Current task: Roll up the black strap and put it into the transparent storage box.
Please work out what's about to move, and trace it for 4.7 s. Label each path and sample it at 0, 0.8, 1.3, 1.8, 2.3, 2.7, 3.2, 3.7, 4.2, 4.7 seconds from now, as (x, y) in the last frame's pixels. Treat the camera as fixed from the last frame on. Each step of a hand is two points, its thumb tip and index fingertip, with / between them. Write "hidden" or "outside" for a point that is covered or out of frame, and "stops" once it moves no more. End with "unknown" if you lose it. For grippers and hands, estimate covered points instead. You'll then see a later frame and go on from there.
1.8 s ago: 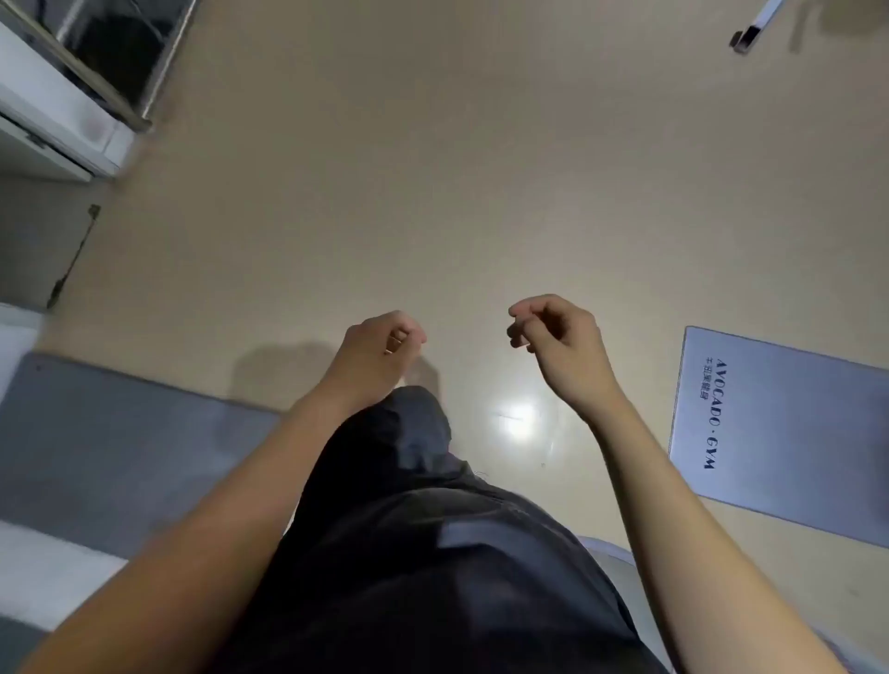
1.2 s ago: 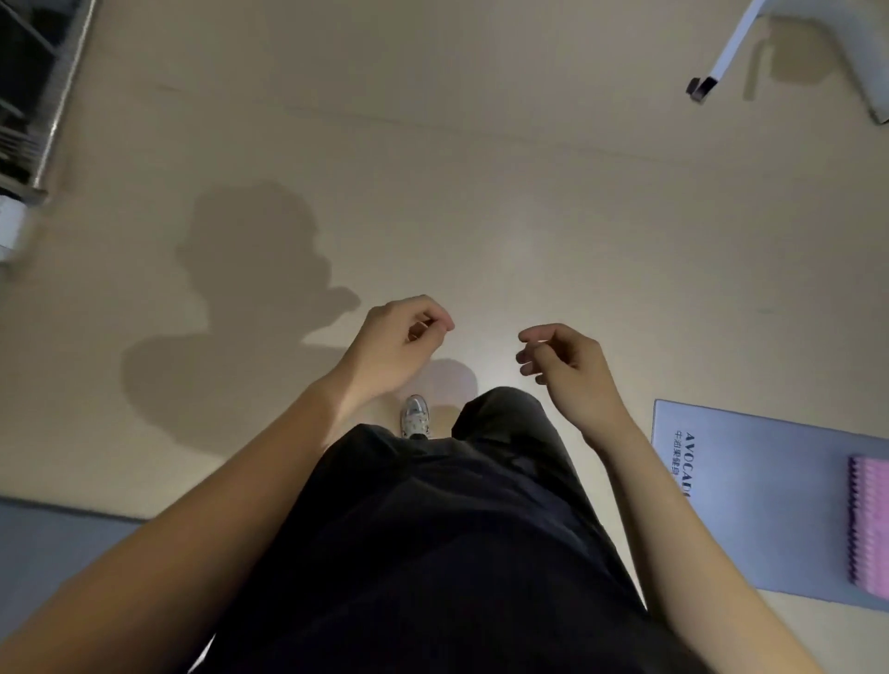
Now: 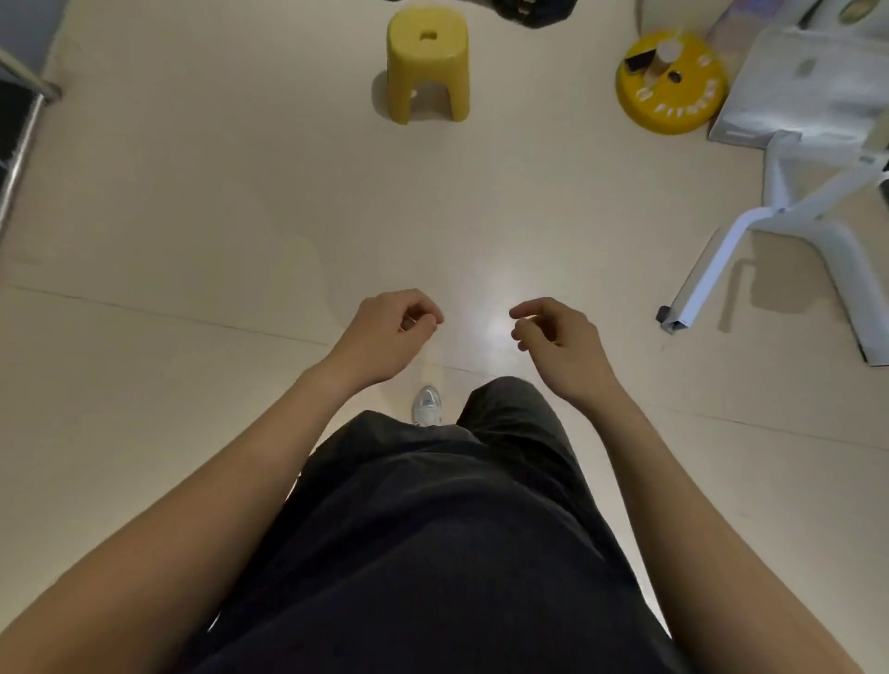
left hand: (428, 318)/(441, 323) outside outside outside outside outside outside outside outside outside
right hand: (525, 325)/(511, 317) outside outside outside outside outside outside outside outside outside

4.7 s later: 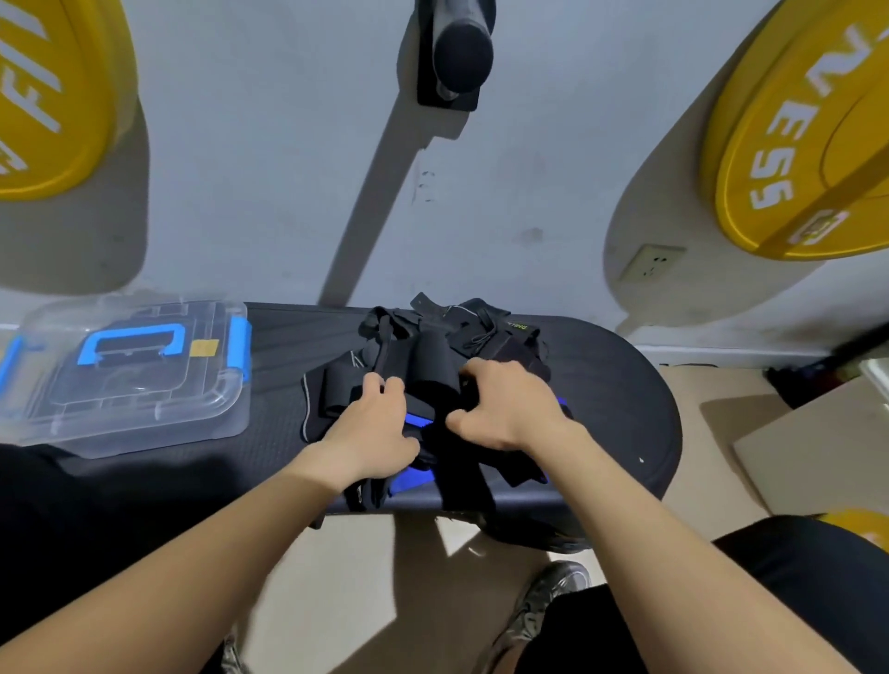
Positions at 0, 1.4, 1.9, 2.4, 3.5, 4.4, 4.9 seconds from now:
black XTEP wrist strap: hidden (452, 403) (467, 402) (469, 379) (486, 399) (484, 379) (502, 382)
black XTEP wrist strap: hidden (363, 461) (408, 434) (396, 439) (328, 449) (392, 415) (349, 412)
left hand: (407, 437)/(398, 401) (365, 394)/(356, 360) (430, 365)/(438, 379) (408, 386)/(422, 335) (416, 370)/(398, 349) (425, 282)/(411, 286) (415, 306)/(378, 299)
right hand: (454, 416)/(466, 393) (458, 383)/(482, 374) (446, 412)/(443, 395) (458, 391)/(449, 370) (473, 354)/(498, 354) (435, 328)/(456, 287) (541, 298)/(526, 290)

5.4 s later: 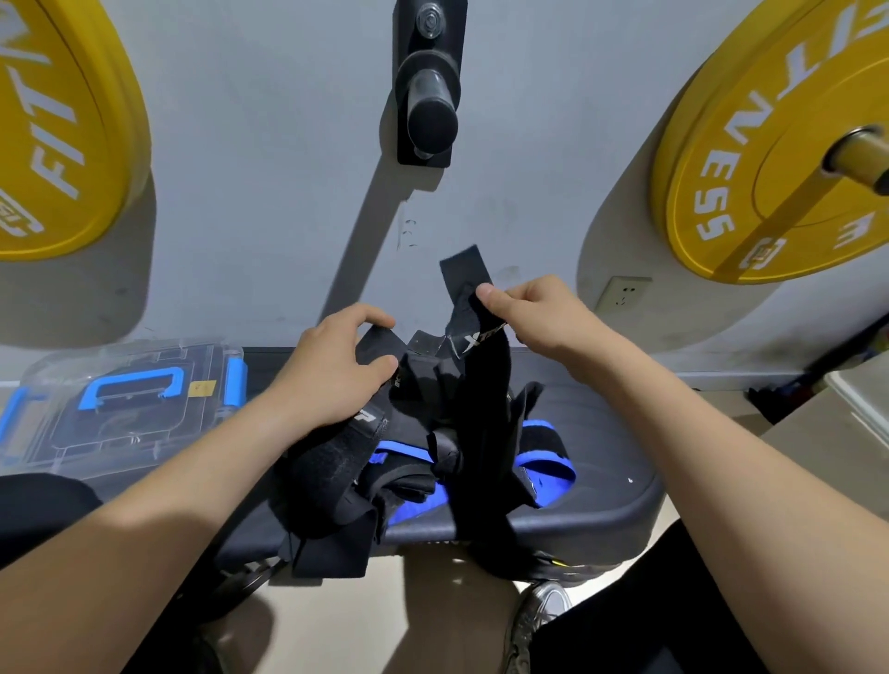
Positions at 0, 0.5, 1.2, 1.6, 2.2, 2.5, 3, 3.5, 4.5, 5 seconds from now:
black XTEP wrist strap: (486, 396) (489, 373) (447, 367) (426, 334) (417, 315) (393, 319) (352, 384) (354, 380) (384, 394) (369, 400)
black XTEP wrist strap: (333, 466) (332, 457) (372, 463) (378, 431) (345, 443) (322, 439) (235, 443) (210, 429) (302, 359) (284, 364)
left hand: (393, 362)/(393, 328) (384, 335)/(387, 342) (403, 323)/(404, 325) (361, 287)/(369, 292) (326, 290)/(328, 305) (355, 256)/(365, 278) (268, 224)/(274, 299) (292, 231)/(241, 304) (292, 195)/(347, 250) (232, 234)/(249, 242)
right hand: (482, 287)/(521, 328) (486, 269)/(531, 297) (453, 361)/(462, 332) (495, 432)/(495, 422) (500, 281)/(510, 299) (407, 357)/(455, 357) (305, 273)/(299, 282) (338, 266)/(361, 299) (357, 242)/(354, 280) (311, 291)/(324, 314)

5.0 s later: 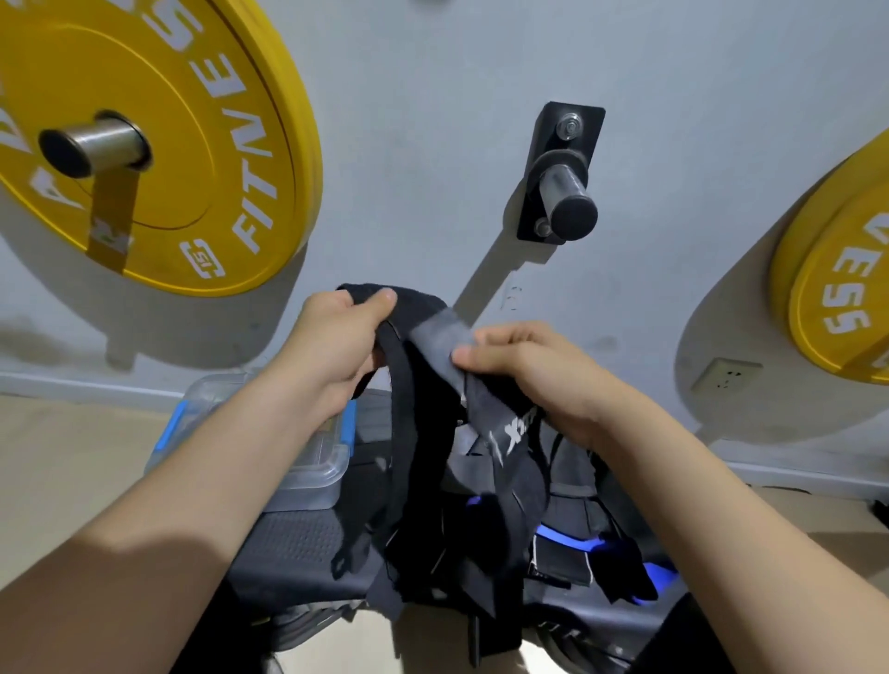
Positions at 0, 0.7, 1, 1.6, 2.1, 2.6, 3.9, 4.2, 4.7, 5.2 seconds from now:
black XTEP wrist strap: (503, 466) (472, 422) (506, 466) (489, 462) (482, 463) (476, 462) (528, 440) (534, 425) (508, 381) (465, 433)
black XTEP wrist strap: (417, 417) (424, 381) (421, 406) (425, 434) (419, 449) (414, 455) (424, 416) (415, 421) (392, 441) (391, 487)
left hand: (391, 299)/(403, 307) (434, 343)/(462, 340) (437, 338)/(446, 298) (434, 378)/(464, 287) (438, 291)/(452, 276) (436, 305)/(420, 304) (436, 333)/(507, 296) (433, 323)/(476, 321) (409, 353)/(390, 366) (475, 338)/(483, 369)
right hand: (459, 357)/(469, 379) (507, 285)/(481, 297) (492, 326)/(480, 343) (474, 338)/(502, 331) (464, 328)/(467, 368) (471, 342)/(455, 359) (505, 302)/(475, 340) (500, 313)/(482, 338) (554, 327)/(539, 343) (498, 340)/(483, 347)

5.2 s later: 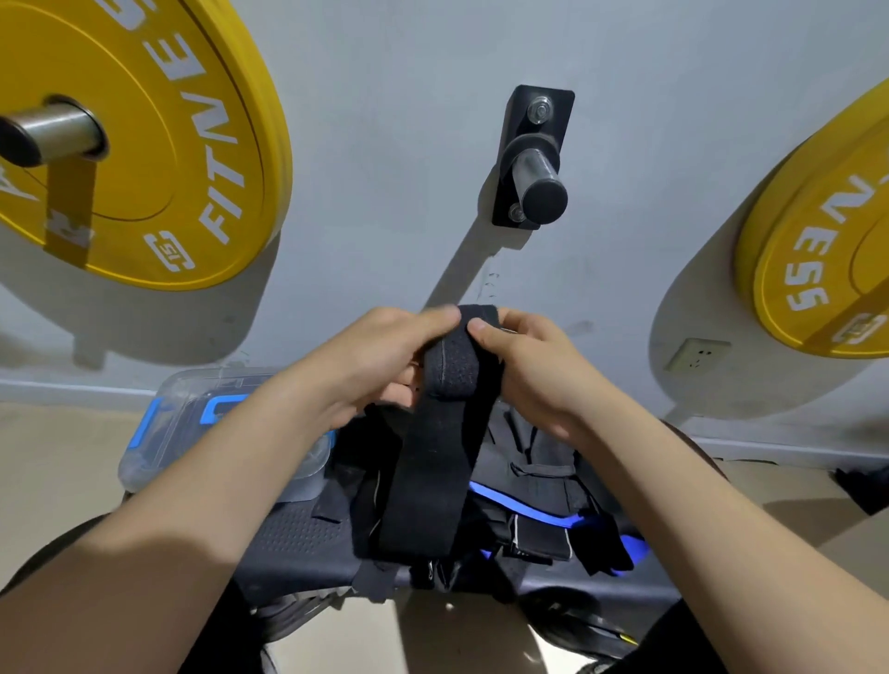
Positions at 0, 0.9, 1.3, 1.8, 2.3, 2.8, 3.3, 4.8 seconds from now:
black XTEP wrist strap: (442, 417) (433, 304) (435, 330) (423, 321) (407, 324) (416, 343) (414, 346) (403, 347)
left hand: (449, 322)/(458, 353) (377, 324)/(394, 344) (452, 296)/(455, 264) (417, 287)/(427, 275) (408, 259)/(419, 249) (417, 289)/(412, 290) (419, 302)/(416, 294) (407, 291)/(407, 289)
right hand: (472, 324)/(458, 332) (487, 320)/(484, 250) (475, 299)/(478, 267) (454, 284)/(450, 273) (443, 272)/(435, 257) (445, 305)/(446, 285) (438, 308)/(444, 297) (438, 279)/(424, 322)

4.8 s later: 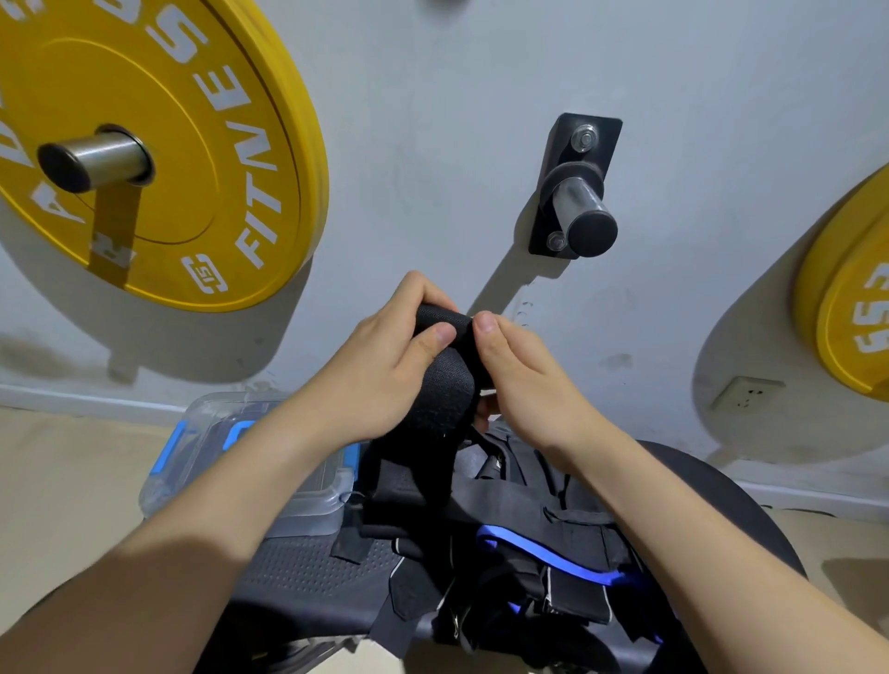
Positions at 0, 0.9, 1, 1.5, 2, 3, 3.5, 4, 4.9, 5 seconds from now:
black XTEP wrist strap: (438, 386) (436, 377) (435, 385) (422, 392) (431, 387) (423, 386) (440, 378) (427, 376) (411, 411) (416, 411)
left hand: (445, 327)/(445, 325) (443, 322)/(445, 313) (446, 328)/(448, 310) (441, 355)/(454, 314) (440, 326)/(445, 317) (431, 334)/(442, 325) (447, 342)/(442, 308) (438, 354)/(436, 311) (404, 341)/(419, 293) (398, 345)/(422, 308)
right hand: (478, 315)/(460, 359) (461, 334)/(455, 305) (471, 324)/(461, 306) (474, 325)/(465, 321) (462, 339)/(482, 315) (485, 348)/(455, 329) (467, 343)/(466, 314) (454, 343)/(453, 315) (417, 364)/(414, 377) (418, 361)/(407, 371)

